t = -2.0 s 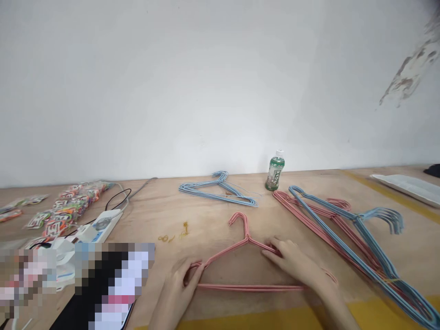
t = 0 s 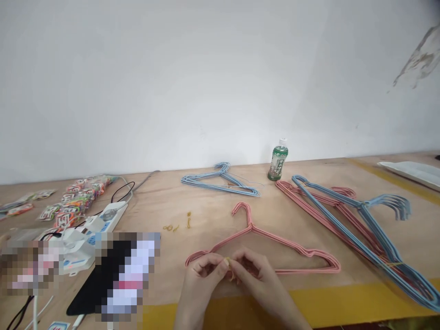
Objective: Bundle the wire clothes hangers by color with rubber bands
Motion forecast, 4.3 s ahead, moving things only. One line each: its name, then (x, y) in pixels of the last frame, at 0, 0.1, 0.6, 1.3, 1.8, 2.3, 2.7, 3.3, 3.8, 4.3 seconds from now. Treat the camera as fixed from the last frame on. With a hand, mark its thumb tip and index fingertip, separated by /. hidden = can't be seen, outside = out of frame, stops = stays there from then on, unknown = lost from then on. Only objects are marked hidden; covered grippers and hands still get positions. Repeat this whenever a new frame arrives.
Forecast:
bundle of pink hangers: (256, 250) (256, 250) (256, 250) (255, 250) (251, 253) (244, 249) (246, 252) (240, 239) (238, 239) (234, 233)
yellow rubber band: (230, 269) (232, 275) (248, 276) (346, 273) (333, 264) (323, 253) (306, 252) (296, 230) (295, 227) (295, 214)
left hand: (228, 261)/(226, 272) (227, 260)/(225, 268) (234, 268)/(234, 283) (241, 276)/(237, 235) (231, 272)/(229, 244) (223, 270)/(217, 242) (220, 279)/(219, 244) (219, 262)/(209, 235) (216, 262)/(207, 235) (218, 255)/(200, 225)
right hand: (232, 262)/(230, 273) (234, 264)/(237, 276) (270, 253)/(261, 257) (344, 278)/(340, 267) (328, 262)/(324, 253) (318, 252)/(313, 242) (305, 251)/(310, 244) (299, 245)/(295, 245) (302, 243)/(297, 243) (356, 258)/(352, 275)

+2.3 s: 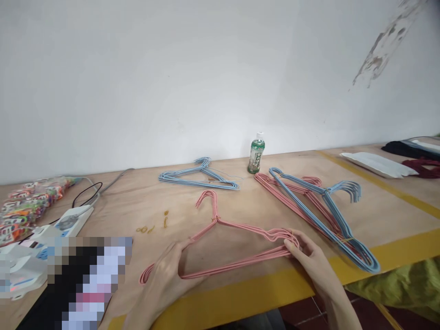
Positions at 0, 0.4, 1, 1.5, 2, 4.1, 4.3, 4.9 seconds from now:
bundle of pink hangers: (220, 245) (221, 247) (215, 235) (212, 235) (211, 229) (213, 249) (212, 247) (208, 245)
yellow rubber band: (291, 239) (277, 240) (268, 221) (265, 219) (265, 206) (277, 248) (272, 244) (272, 237)
left hand: (199, 268)/(193, 241) (197, 277)/(195, 242) (195, 260)/(185, 235) (192, 261)/(182, 235) (194, 253)/(175, 225) (178, 259)/(184, 251) (179, 259)/(182, 249) (177, 261)/(174, 241)
right hand: (286, 239)/(284, 231) (275, 240)/(280, 233) (269, 235)/(267, 235) (271, 233)/(268, 233) (314, 242)/(311, 257) unknown

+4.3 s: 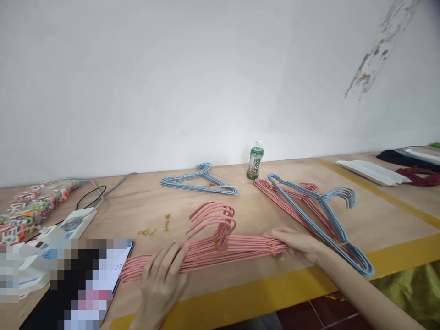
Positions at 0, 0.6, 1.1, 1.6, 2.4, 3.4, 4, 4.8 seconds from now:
bundle of pink hangers: (213, 248) (209, 246) (211, 257) (215, 248) (223, 256) stops
yellow rubber band: (271, 246) (269, 239) (277, 260) (272, 243) hidden hidden hidden (274, 252)
yellow rubber band: (144, 232) (144, 232) (144, 232) (144, 232) (144, 232) hidden (183, 240) (205, 271)
left hand: (181, 259)/(186, 248) (178, 262)/(177, 241) (174, 270)/(181, 245) (180, 267)/(185, 239) (202, 280)/(201, 243) (142, 232)/(148, 229) (181, 237)/(180, 241) (187, 268)/(190, 266)
right hand: (264, 233)/(263, 241) (275, 244)/(265, 230) (287, 272)/(278, 265) (273, 261)/(269, 248) (269, 273)/(258, 238) (269, 271)/(257, 240) (245, 259)/(243, 236) (217, 261)/(221, 280)

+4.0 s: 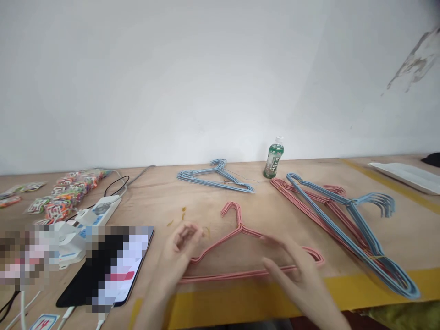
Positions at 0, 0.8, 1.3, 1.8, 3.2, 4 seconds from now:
bundle of pink hangers: (242, 252) (242, 252) (242, 252) (243, 252) (266, 248) (270, 259)
yellow rubber band: hidden (299, 256) (299, 256) (300, 256) (322, 244) (329, 253)
yellow rubber band: (202, 233) (225, 267) (234, 315) hidden (178, 281) (213, 291)
left hand: (200, 230)/(198, 233) (207, 261)/(208, 259) unknown
right hand: (265, 259)/(262, 236) (238, 258)/(241, 277) (231, 295)/(239, 310) (242, 225)/(247, 229) (287, 246)/(283, 253) (281, 244)/(275, 247)

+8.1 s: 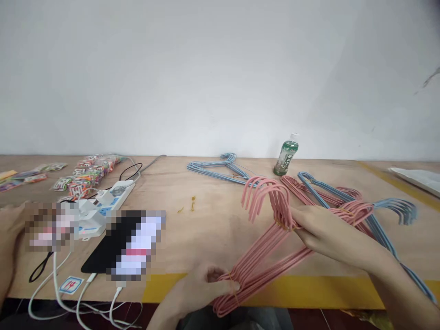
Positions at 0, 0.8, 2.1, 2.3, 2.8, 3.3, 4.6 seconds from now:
bundle of pink hangers: (289, 243) (274, 242) (265, 235) (265, 236) (265, 239) (258, 236) (251, 245)
yellow rubber band: (234, 289) (222, 262) (213, 214) (215, 224) (210, 232) (208, 226) (209, 259)
left hand: (239, 283)/(234, 283) (226, 258)/(231, 252) (223, 232)/(213, 220) (224, 251)/(213, 234) (199, 257)/(206, 248) (221, 255)/(198, 238) (210, 271)/(210, 247)

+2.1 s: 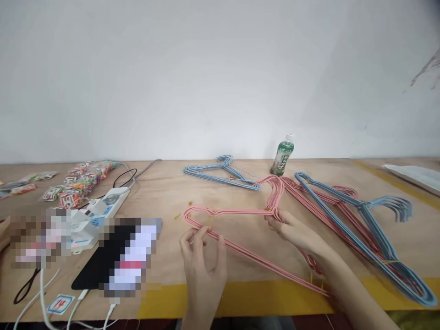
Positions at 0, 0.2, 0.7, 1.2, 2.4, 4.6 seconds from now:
bundle of pink hangers: (265, 238) (265, 240) (266, 242) (258, 240) (252, 250) (367, 217)
yellow rubber band: (210, 221) (212, 231) (208, 240) (206, 233) (209, 267) hidden
left hand: (222, 239)/(211, 226) (223, 260)/(211, 243) (198, 267)/(205, 257) (220, 263)/(197, 246) (210, 279)/(209, 254) (198, 265)/(193, 247)
right hand: (268, 219)/(270, 224) (271, 220)/(274, 224) (278, 222)/(277, 223) (270, 219)/(273, 226) (255, 233)/(255, 234) unknown

